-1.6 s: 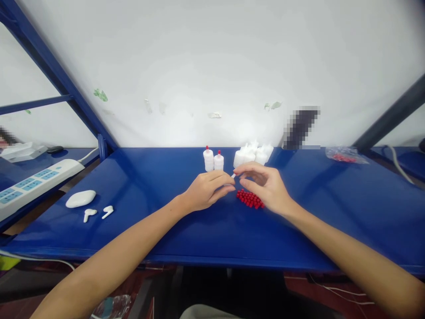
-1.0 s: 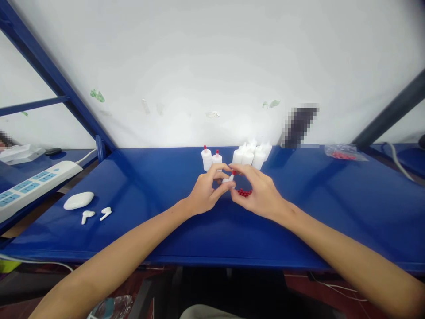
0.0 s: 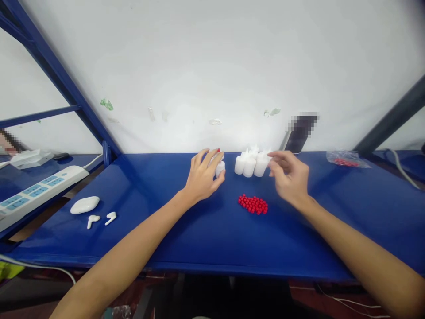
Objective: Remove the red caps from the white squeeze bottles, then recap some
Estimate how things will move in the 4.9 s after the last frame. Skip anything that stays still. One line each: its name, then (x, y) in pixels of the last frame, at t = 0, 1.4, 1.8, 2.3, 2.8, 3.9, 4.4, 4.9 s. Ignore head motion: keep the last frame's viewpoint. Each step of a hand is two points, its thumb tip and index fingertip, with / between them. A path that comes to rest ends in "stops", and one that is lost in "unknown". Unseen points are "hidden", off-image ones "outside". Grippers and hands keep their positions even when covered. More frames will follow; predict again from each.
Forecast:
white squeeze bottle: (220, 168) (234, 184) (228, 185) (226, 185) (224, 190) (223, 189) (223, 192) (222, 193)
small red cap: hidden hidden hidden hidden hidden (236, 186) (228, 183) (222, 181)
left hand: (223, 171)/(225, 154) (229, 192)/(237, 178) (232, 186)/(235, 180) (227, 184)/(232, 187) (230, 191)/(229, 194) (232, 186)/(226, 196) (238, 190)/(225, 201) (236, 189)/(229, 202)
right hand: (272, 164)/(268, 157) (253, 181)/(246, 179) (252, 189)/(245, 190) (244, 194)/(241, 195) (246, 191)/(241, 193) (238, 188)/(234, 188) (236, 195)/(232, 194) (232, 197)/(229, 197)

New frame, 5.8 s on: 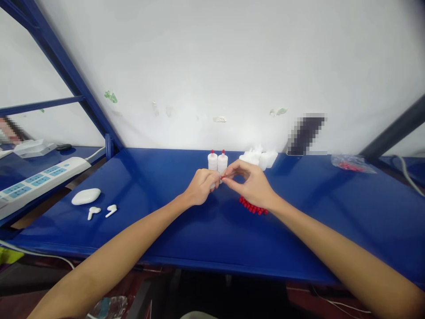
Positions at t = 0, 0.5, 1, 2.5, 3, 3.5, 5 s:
small red cap: (222, 178) hidden hidden hidden (218, 170) (218, 170) hidden
left hand: (219, 173)/(216, 190) (224, 177)/(217, 191) (221, 179)/(217, 190) (216, 180)/(219, 179) (220, 186)/(220, 192) (223, 182)/(218, 195) (227, 188)/(224, 186)
right hand: (224, 180)/(227, 177) (224, 180)/(222, 181) (218, 185)/(212, 176) (244, 204)/(242, 200) (246, 203)/(246, 204) (242, 195)/(240, 199) (227, 195)/(221, 194)

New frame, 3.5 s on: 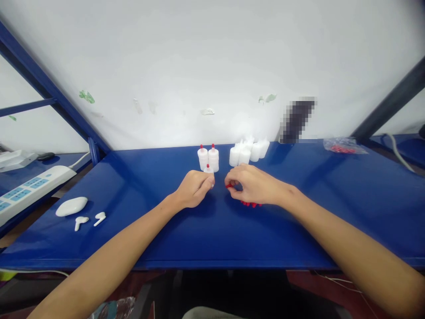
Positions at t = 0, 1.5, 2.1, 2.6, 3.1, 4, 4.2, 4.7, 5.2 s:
white squeeze bottle: (209, 174) hidden (209, 172) (208, 168) (208, 170) (220, 178) (214, 168) (207, 168) (207, 168)
small red cap: (208, 166) hidden hidden (207, 154) (214, 166) (228, 188) (224, 174) (206, 159) (206, 159)
small red cap: (229, 185) hidden (220, 171) (227, 163) (224, 169) (234, 159) (234, 160) (228, 165) (227, 170)
left hand: (213, 177)/(210, 191) (217, 184)/(214, 182) (211, 185)/(214, 170) (207, 167)/(206, 155) (208, 168)/(207, 161) (224, 183)/(223, 177) (217, 169)/(214, 168) (206, 159)/(202, 153) (206, 163)/(205, 164)
right hand: (234, 189)/(233, 193) (218, 191)/(211, 191) (220, 176)/(218, 173) (226, 167)/(225, 164) (225, 170)/(223, 171) (236, 160)/(233, 161) (236, 162)/(233, 161) (232, 167)/(228, 169) (230, 170)/(226, 171)

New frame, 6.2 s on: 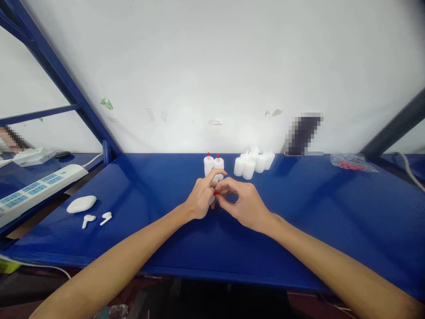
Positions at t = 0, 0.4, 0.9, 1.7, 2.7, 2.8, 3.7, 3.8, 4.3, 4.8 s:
white squeeze bottle: (248, 169) (248, 169) (248, 169) (248, 169) (248, 169) (248, 169) (248, 169) (250, 170) (254, 180) (261, 184)
left hand: (218, 188)/(227, 178) (217, 197)/(230, 192) (217, 203)/(228, 193) (192, 166)/(195, 180) (216, 179)/(223, 187) (219, 183)/(226, 193) (208, 155)/(204, 161) (210, 152)/(206, 159) (219, 160)/(215, 162) (246, 211)/(243, 195)
right hand: (219, 196)/(216, 196) (220, 202)/(213, 191) (220, 205)/(217, 201) (215, 165)/(212, 164) (219, 185)/(213, 181) (219, 191)/(210, 186) (252, 168)/(252, 159) (252, 169)/(250, 160) (251, 173)/(252, 171) (255, 173)/(254, 174)

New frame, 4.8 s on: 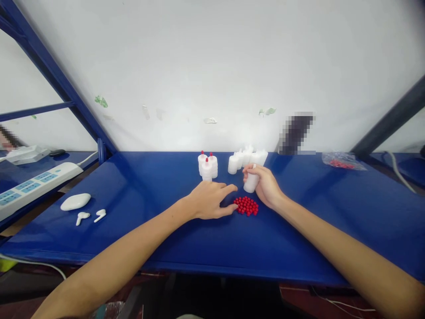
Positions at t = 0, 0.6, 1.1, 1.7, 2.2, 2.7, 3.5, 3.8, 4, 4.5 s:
white squeeze bottle: (252, 181) (269, 178) (262, 180) (265, 177) (263, 178) stops
left hand: (237, 207)/(236, 192) (240, 208)/(235, 199) (244, 209)/(236, 200) (242, 209)/(231, 202) (242, 215)/(226, 204) (235, 219)/(225, 205) (250, 229)/(230, 216) (254, 227)/(234, 210) (256, 226)/(238, 209) (254, 222)/(241, 213)
right hand: (247, 170)/(246, 171) (290, 158)/(272, 168) (266, 162)/(260, 171) (275, 158)/(266, 167) (271, 159)/(265, 166) (271, 160)/(263, 167) (262, 162)/(257, 169) (260, 163)/(256, 169) stops

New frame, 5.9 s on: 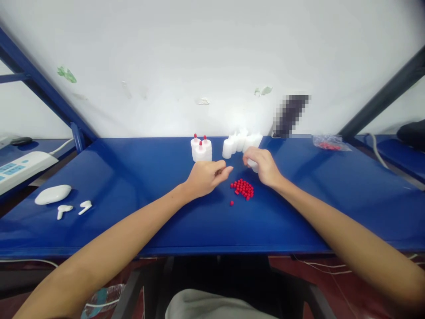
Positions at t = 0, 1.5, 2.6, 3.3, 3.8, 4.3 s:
white squeeze bottle: (253, 164) (243, 181) (243, 181) (255, 163) (238, 182) (240, 187)
left hand: (231, 169)/(217, 179) (241, 188)/(227, 183) (243, 186)/(230, 186) (219, 168)/(203, 179) (241, 188)/(218, 187) (242, 193)/(222, 190)
right hand: (249, 152)/(247, 167) (231, 183)/(242, 187) (235, 184)/(245, 188) (250, 153)/(244, 159) (238, 179)/(236, 191) (228, 193)/(240, 195)

